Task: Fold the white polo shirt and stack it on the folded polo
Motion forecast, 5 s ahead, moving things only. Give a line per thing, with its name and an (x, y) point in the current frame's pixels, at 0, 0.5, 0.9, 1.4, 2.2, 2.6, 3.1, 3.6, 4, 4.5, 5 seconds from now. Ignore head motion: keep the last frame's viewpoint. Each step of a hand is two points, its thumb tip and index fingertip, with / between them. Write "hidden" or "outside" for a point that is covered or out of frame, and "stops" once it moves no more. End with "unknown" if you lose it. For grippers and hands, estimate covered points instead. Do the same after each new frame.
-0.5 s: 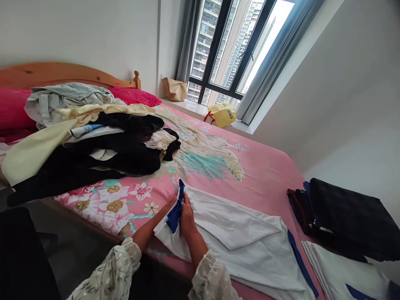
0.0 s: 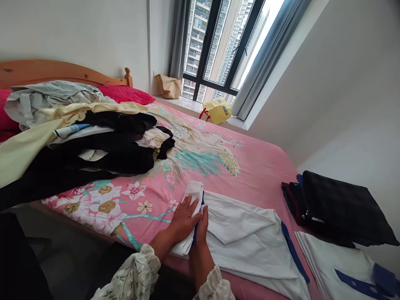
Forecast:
left hand: (200, 213)/(198, 200) (204, 223)/(203, 206) (192, 208)/(195, 198) (193, 212)/(196, 201) (214, 230)/(212, 206) (186, 238)/(194, 223) (187, 261)/(192, 229) (195, 236)/(202, 220) (197, 226)/(201, 216) (197, 225)/(200, 214) (196, 228)/(200, 215)
right hand: (205, 204)/(190, 196) (214, 200)/(215, 192) (205, 208)/(206, 208) (200, 202)/(201, 199) (185, 198)/(186, 190) (209, 204)/(209, 208) (201, 248)/(204, 259) (203, 253)/(204, 269) (201, 254)/(202, 264) (205, 245)/(207, 260) (214, 244)/(211, 247)

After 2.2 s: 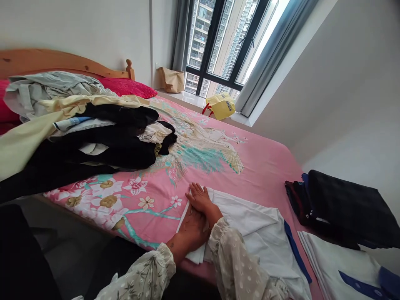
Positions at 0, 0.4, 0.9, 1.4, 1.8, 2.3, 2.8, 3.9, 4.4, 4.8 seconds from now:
white polo shirt with blue collar: (244, 233) (247, 233) (242, 236) (244, 238) (244, 237) (245, 237) (245, 235) (240, 232) (279, 233) (275, 237)
left hand: (216, 228)/(213, 204) (187, 235)/(195, 220) (188, 257)/(192, 226) (196, 234)/(203, 218) (198, 223)/(202, 213) (197, 222)/(201, 211) (196, 225)/(201, 212) (190, 217)/(196, 205) (289, 243)/(283, 221) (292, 250)/(284, 230)
right hand: (186, 194)/(187, 186) (211, 202)/(211, 205) (202, 246)/(205, 256) (204, 250)/(204, 266) (202, 251)/(203, 262) (206, 243)/(207, 258) (215, 242)/(212, 245) (201, 208)/(205, 198) unknown

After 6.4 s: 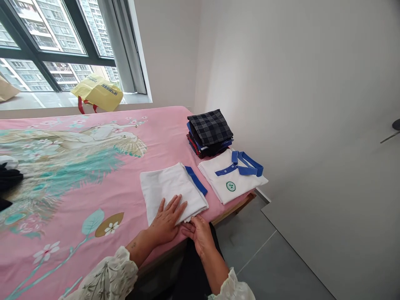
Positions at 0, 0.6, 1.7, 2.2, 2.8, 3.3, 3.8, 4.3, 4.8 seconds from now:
white polo shirt with blue collar: (174, 194) (173, 195) (172, 200) (172, 199) (146, 183) (140, 223) (131, 241) stops
left hand: (177, 222)/(186, 203) (175, 223)/(185, 211) (152, 214)/(154, 211) (144, 231)/(157, 213) (141, 219)/(142, 209) (105, 292)/(111, 285) outside/(87, 286) (80, 244)/(77, 253) (88, 235)/(81, 244)
right hand: (191, 215)/(189, 213) (192, 215)/(190, 224) (204, 213)/(204, 211) (194, 202)/(192, 205) (111, 161)/(123, 159) (175, 202)/(178, 197) (171, 225)/(178, 227) (161, 200)/(162, 200) (157, 198)/(160, 200)

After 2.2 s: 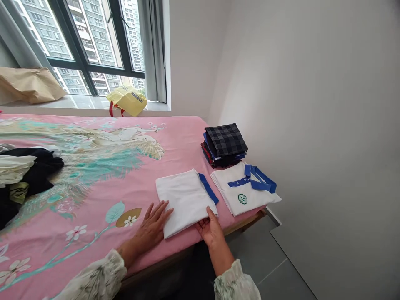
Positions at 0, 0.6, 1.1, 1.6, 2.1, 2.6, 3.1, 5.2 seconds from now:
white polo shirt with blue collar: (186, 201) (173, 180) (154, 219) (148, 234) stops
left hand: (160, 226)/(172, 212) (163, 212)/(163, 204) (123, 276)/(125, 272) (107, 281)/(107, 268) (108, 228)/(104, 235) (115, 220)/(108, 228) (108, 223)/(101, 234) (103, 233)/(101, 245)
right hand: (208, 206)/(204, 209) (154, 158)/(160, 158) (188, 204)/(191, 200) (184, 225)/(189, 229) (176, 200)/(177, 201) (173, 198)/(175, 201) (176, 195)/(176, 200) (177, 199)/(179, 205)

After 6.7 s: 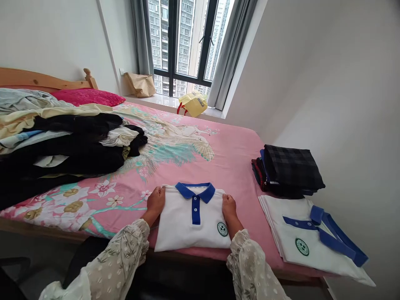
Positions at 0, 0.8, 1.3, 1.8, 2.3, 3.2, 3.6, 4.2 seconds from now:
left hand: (165, 186)/(164, 193) (169, 187)/(167, 189) (166, 201)/(162, 210) (164, 209)/(165, 214) (165, 233)/(161, 231) (180, 209)/(175, 195) (168, 185)/(165, 193) (178, 212)/(182, 201)
right hand: (223, 192)/(221, 196) (222, 189)/(223, 193) (226, 208)/(226, 216) unknown

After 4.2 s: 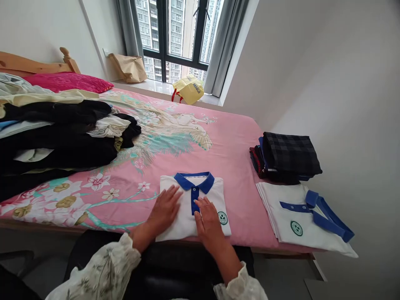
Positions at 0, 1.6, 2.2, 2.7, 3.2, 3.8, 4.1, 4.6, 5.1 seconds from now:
white polo shirt with blue collar: (193, 207) (216, 225) (325, 214) (305, 212) (305, 212) (304, 212) (293, 209) (297, 213) (303, 212)
left hand: (176, 203)/(179, 192) (195, 207)/(194, 199) (316, 176)/(312, 173) (286, 179)/(286, 177) (300, 203)/(295, 192) (257, 203)/(255, 192) (217, 208)/(219, 199) stops
right hand: (197, 216)/(193, 205) (253, 239)/(245, 221) (361, 236)/(359, 236) (331, 228)/(335, 231) (312, 202)/(319, 194) (301, 194)/(298, 186) (312, 177)/(308, 178) (287, 178)/(294, 176) (274, 188)/(279, 182)

